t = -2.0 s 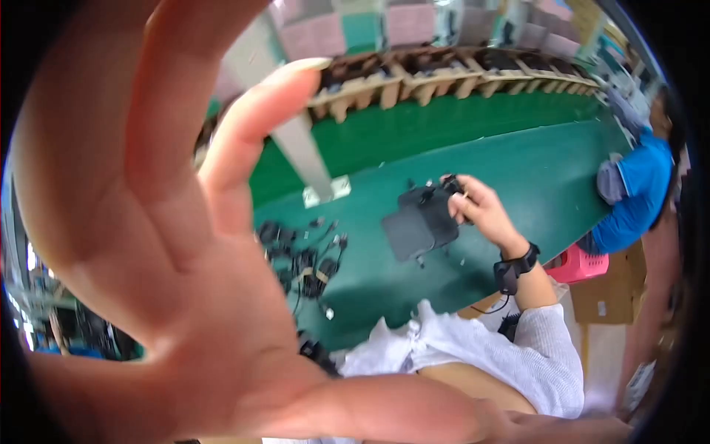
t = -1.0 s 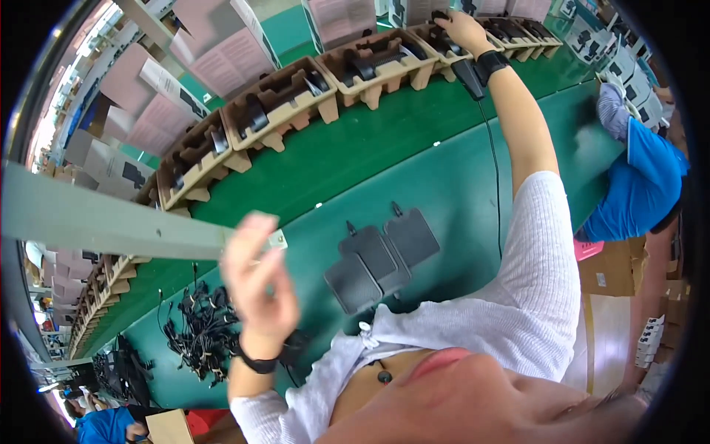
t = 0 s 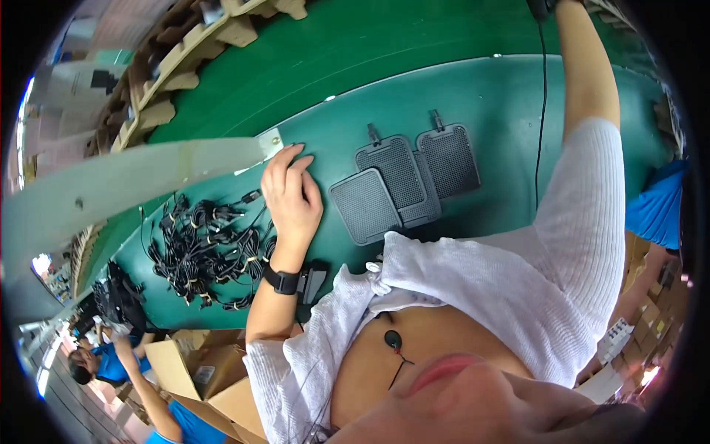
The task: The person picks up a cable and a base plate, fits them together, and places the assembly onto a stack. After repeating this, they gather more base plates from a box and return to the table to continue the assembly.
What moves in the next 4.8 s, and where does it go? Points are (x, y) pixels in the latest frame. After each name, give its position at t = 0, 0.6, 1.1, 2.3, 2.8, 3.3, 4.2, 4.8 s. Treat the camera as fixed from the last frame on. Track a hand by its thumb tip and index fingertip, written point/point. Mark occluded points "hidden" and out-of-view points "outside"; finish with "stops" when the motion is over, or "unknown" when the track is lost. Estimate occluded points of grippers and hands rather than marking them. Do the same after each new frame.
black base plate: (365, 206) (369, 221) hidden hidden hidden hidden hidden hidden
coiled black USB cable: hidden hidden hidden hidden (196, 232) (279, 142) outside hidden
left hand: (301, 175)/(305, 161) (315, 172)/(317, 159) (310, 176)/(313, 165) (328, 161)/(317, 141) (307, 179)/(312, 165) (288, 194)/(297, 176) (327, 173)/(328, 163) (324, 173)/(326, 166)
right hand: outside (389, 221)/(361, 178) unknown

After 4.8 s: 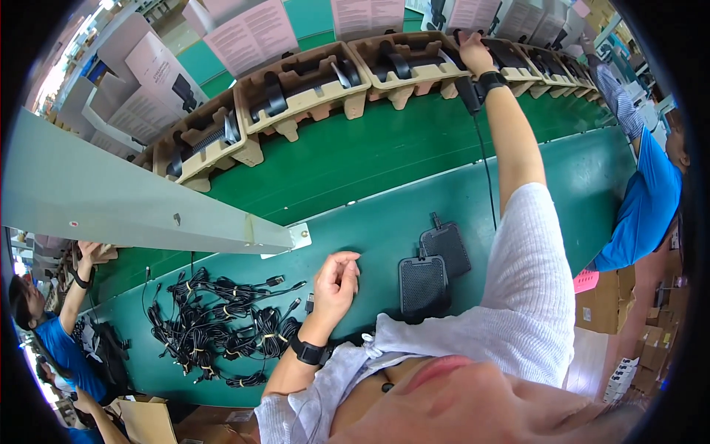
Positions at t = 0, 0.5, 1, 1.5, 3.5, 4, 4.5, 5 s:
black base plate: (423, 285) (423, 285) (423, 285) (427, 242) hidden hidden hidden hidden
coiled black USB cable: hidden hidden hidden hidden (217, 293) (369, 207) (373, 281) (426, 174)
left hand: (354, 265)/(357, 258) (349, 267)/(352, 260) (352, 258)/(355, 251) (348, 256)/(353, 250) (389, 249)/(393, 230) (342, 254)/(340, 235) (365, 260)/(389, 262) (354, 249)/(361, 242)
right hand: (461, 38)/(466, 37) (469, 49)/(469, 43) (444, 304)/(411, 279) (459, 226)/(442, 218) (234, 286)/(206, 285) (378, 218)/(368, 191) (381, 264)/(385, 228) (437, 186)/(432, 165)

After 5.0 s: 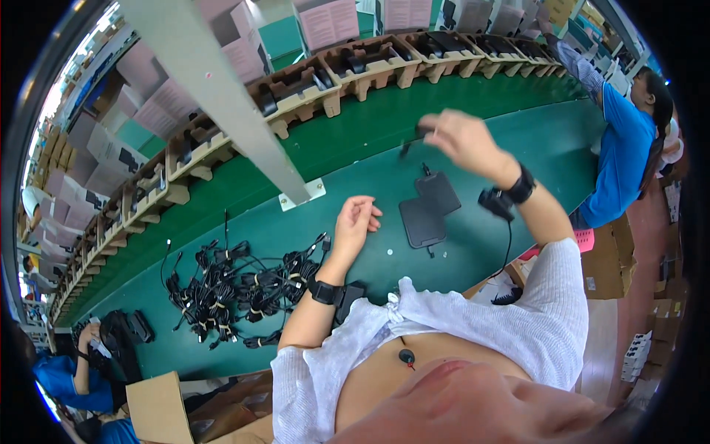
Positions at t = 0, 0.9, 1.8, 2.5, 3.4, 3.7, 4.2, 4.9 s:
black base plate: (423, 222) (423, 222) (423, 222) (393, 175) hidden hidden hidden hidden
coiled black USB cable: hidden hidden hidden hidden (228, 255) (228, 255) (233, 245) (354, 174)
left hand: (370, 204)/(375, 200) (365, 214)/(369, 213) (352, 212)/(357, 212) (353, 207)/(357, 207) (357, 209)/(360, 207) (361, 202)/(359, 200) (368, 199)/(368, 198) (377, 219)/(382, 197)
right hand: (434, 140)/(429, 123) (408, 40)/(414, 38) (424, 104)/(424, 92) (409, 166)/(406, 152) (411, 24)/(405, 16) (351, 125)/(348, 126) (236, 251)/(238, 237) (361, 188)/(355, 155)

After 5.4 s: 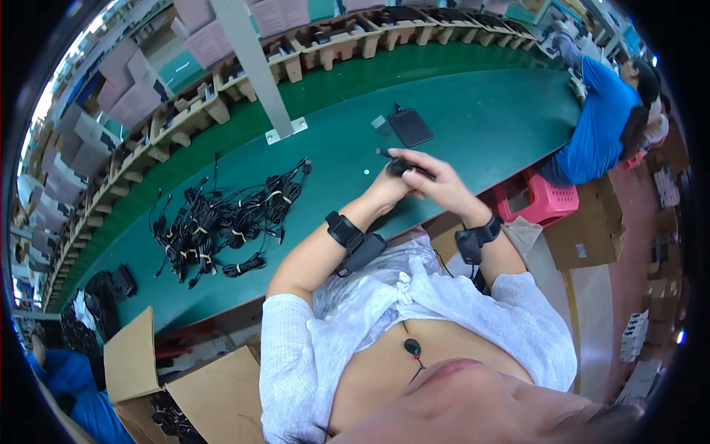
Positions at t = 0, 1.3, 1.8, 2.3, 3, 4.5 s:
black base plate: (409, 127) (409, 127) (409, 127) (409, 127) (378, 124) hidden
coiled black USB cable: (401, 168) (388, 29) hidden hidden hidden hidden
left hand: (422, 178)/(422, 166) (346, 152)/(350, 147) (344, 158)/(346, 150) (336, 159)/(339, 152) (366, 146)/(358, 146) (193, 249)/(169, 248)
right hand: (410, 169)/(399, 146) (373, 26)/(379, 25) (370, 28)/(370, 29) (375, 32)/(377, 23) (383, 160)/(370, 140) (378, 132)/(372, 131)

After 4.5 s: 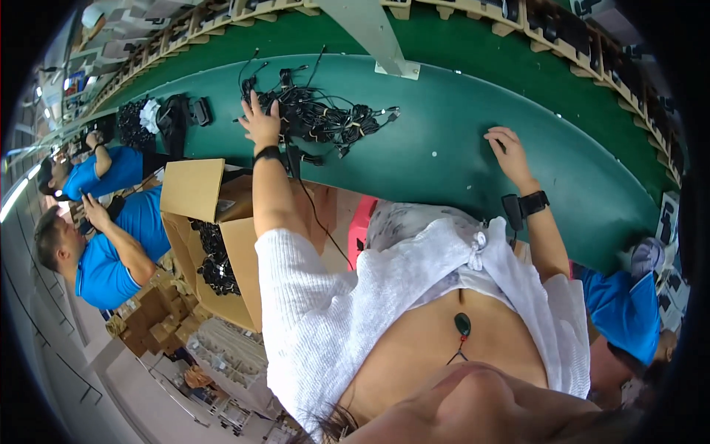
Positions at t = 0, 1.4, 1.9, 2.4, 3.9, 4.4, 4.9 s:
coiled black USB cable: hidden (463, 132) (539, 115) hidden hidden hidden hidden
coiled black USB cable: hidden hidden hidden hidden (403, 164) (470, 134) (472, 156)
left hand: (276, 106)/(252, 96) (431, 134)/(446, 146) (492, 153)/(496, 141) (450, 155)/(453, 152) (378, 174)/(383, 171) (439, 188)/(447, 187) (471, 158)/(478, 156)
right hand: (493, 135)/(490, 129) (482, 118)/(452, 122) (537, 120)/(542, 103) (570, 11)/(567, 12) (418, 171)/(402, 145) (471, 120)/(461, 111) (473, 164)/(477, 135)

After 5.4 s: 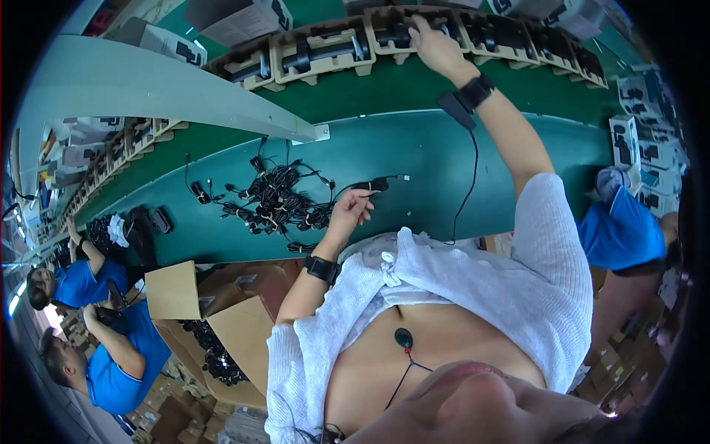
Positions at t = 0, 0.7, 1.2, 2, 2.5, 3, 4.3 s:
cardboard box of base plates: hidden hidden hidden (452, 276) (452, 276) (434, 260) (424, 265)
left hand: (364, 201)/(369, 194) (354, 218)/(358, 214) (357, 213)/(361, 210) (372, 198)/(375, 197) (420, 262)/(426, 247) (405, 238)/(405, 224) (418, 226)/(428, 219)
right hand: (410, 34)/(412, 22) (392, 17)/(393, 14) (394, 30)/(392, 15) (433, 206)/(439, 194) (393, 289)/(391, 290) (396, 302)/(391, 300) (384, 291)/(380, 290)

